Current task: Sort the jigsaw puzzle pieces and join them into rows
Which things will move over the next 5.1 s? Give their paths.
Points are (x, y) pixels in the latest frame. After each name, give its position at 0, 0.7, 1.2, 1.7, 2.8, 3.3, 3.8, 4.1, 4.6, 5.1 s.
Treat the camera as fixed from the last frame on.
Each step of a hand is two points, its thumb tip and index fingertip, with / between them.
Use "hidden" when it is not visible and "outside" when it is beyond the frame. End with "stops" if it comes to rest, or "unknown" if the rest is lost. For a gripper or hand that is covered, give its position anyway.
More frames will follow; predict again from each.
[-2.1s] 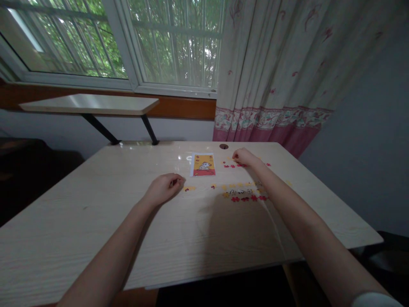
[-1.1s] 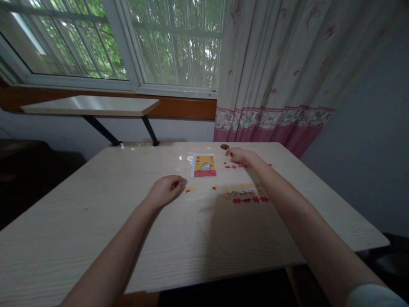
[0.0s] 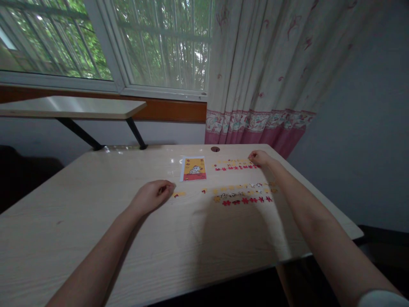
yellow puzzle piece: hidden hidden hidden (237, 160) (194, 194) (198, 196) (199, 191) (191, 184) (197, 192) (198, 191)
right hand: (251, 159)/(250, 159) (245, 160)/(244, 159) (243, 161)/(242, 160) (237, 158)/(238, 158) (201, 197)/(198, 188) (202, 199)/(198, 193) (201, 196)/(200, 188) (212, 187)/(209, 183) (212, 195)/(205, 191) (212, 197)/(204, 192)

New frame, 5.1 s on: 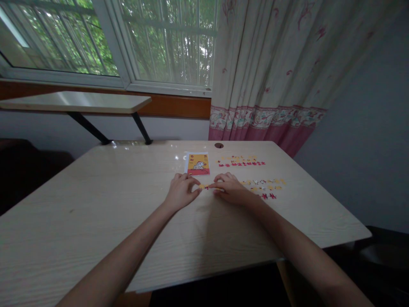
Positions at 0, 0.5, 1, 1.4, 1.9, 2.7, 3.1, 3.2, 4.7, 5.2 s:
left hand: (201, 189)/(200, 185) (201, 191)/(200, 184) (197, 191)/(202, 187) (197, 192)/(201, 188) (199, 192)/(200, 190) (198, 192)/(201, 188) (199, 192)/(199, 191) (199, 192)/(199, 191) (202, 191)/(201, 193) (204, 192)/(203, 193)
right hand: (215, 192)/(208, 187) (214, 193)/(208, 187) (215, 194)/(208, 188) (213, 193)/(208, 187) (212, 193)/(207, 186) (214, 186)/(208, 183) (213, 191)/(209, 188) (213, 190)/(209, 188) (205, 194)/(203, 188) (207, 194)/(205, 187)

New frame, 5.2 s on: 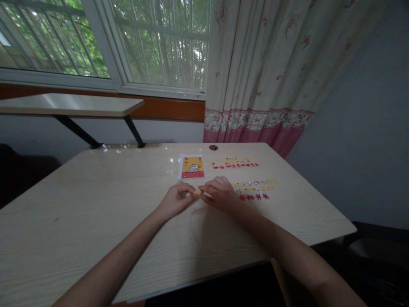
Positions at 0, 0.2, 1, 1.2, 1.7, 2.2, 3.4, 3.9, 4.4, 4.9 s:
yellow puzzle piece: (198, 192) (200, 189) (222, 163) (235, 159) (250, 158) hidden (249, 159) (249, 159) (249, 159) hidden
left hand: (197, 195)/(197, 196) (197, 193)/(197, 193) (182, 188)/(182, 189) (182, 188)/(182, 189) (181, 188)/(182, 188) (181, 187)/(181, 188) (181, 187)/(181, 188) (179, 186)/(180, 187) (180, 186)/(180, 187) (172, 183)/(171, 184)
right hand: (201, 196)/(199, 189) (203, 193)/(202, 187) (223, 163)/(225, 162) (237, 157)/(237, 157) (254, 160)/(251, 158) (236, 155)/(233, 156) (258, 160)/(254, 159) (257, 162)/(252, 161) (255, 162)/(251, 161) (247, 158)/(246, 157)

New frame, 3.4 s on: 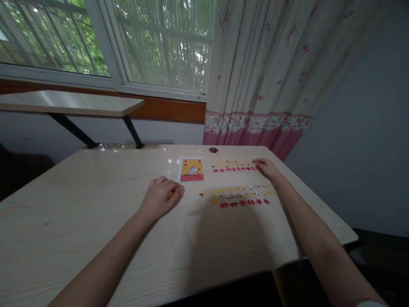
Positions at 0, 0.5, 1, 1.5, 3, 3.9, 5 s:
left hand: (180, 191)/(180, 191) (178, 190)/(178, 190) (179, 190)/(179, 190) (170, 186)/(170, 187) (174, 188)/(174, 188) (185, 192)/(186, 192) (172, 184)/(170, 183)
right hand: (258, 164)/(254, 162) (257, 166)/(252, 164) (256, 166)/(250, 165) (247, 161)/(246, 160) unknown

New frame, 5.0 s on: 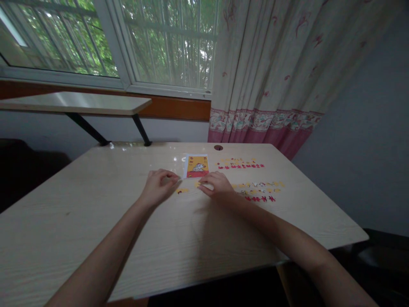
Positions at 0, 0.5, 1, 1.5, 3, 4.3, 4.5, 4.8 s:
yellow puzzle piece: (198, 184) (192, 189) stops
left hand: (179, 180)/(177, 179) (181, 189)/(177, 179) (182, 189)/(178, 180) (182, 189)/(178, 180) (180, 187)/(177, 181) stops
right hand: (200, 187)/(200, 183) (194, 192)/(194, 188) (194, 193)/(193, 187) (195, 193)/(190, 193) (207, 190)/(207, 188) (231, 159)/(228, 158) stops

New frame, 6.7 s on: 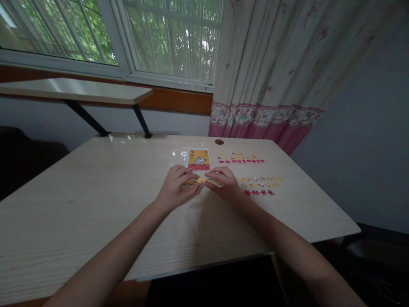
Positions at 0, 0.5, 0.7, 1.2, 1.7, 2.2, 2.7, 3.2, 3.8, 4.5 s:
left hand: (197, 184)/(198, 178) (193, 182)/(193, 173) (181, 177)/(181, 174) (183, 180)/(182, 178) (192, 187)/(197, 183) (194, 189)/(198, 184) (195, 190)/(199, 184) (195, 189)/(199, 184) (181, 179)/(185, 175) (182, 182)/(184, 182)

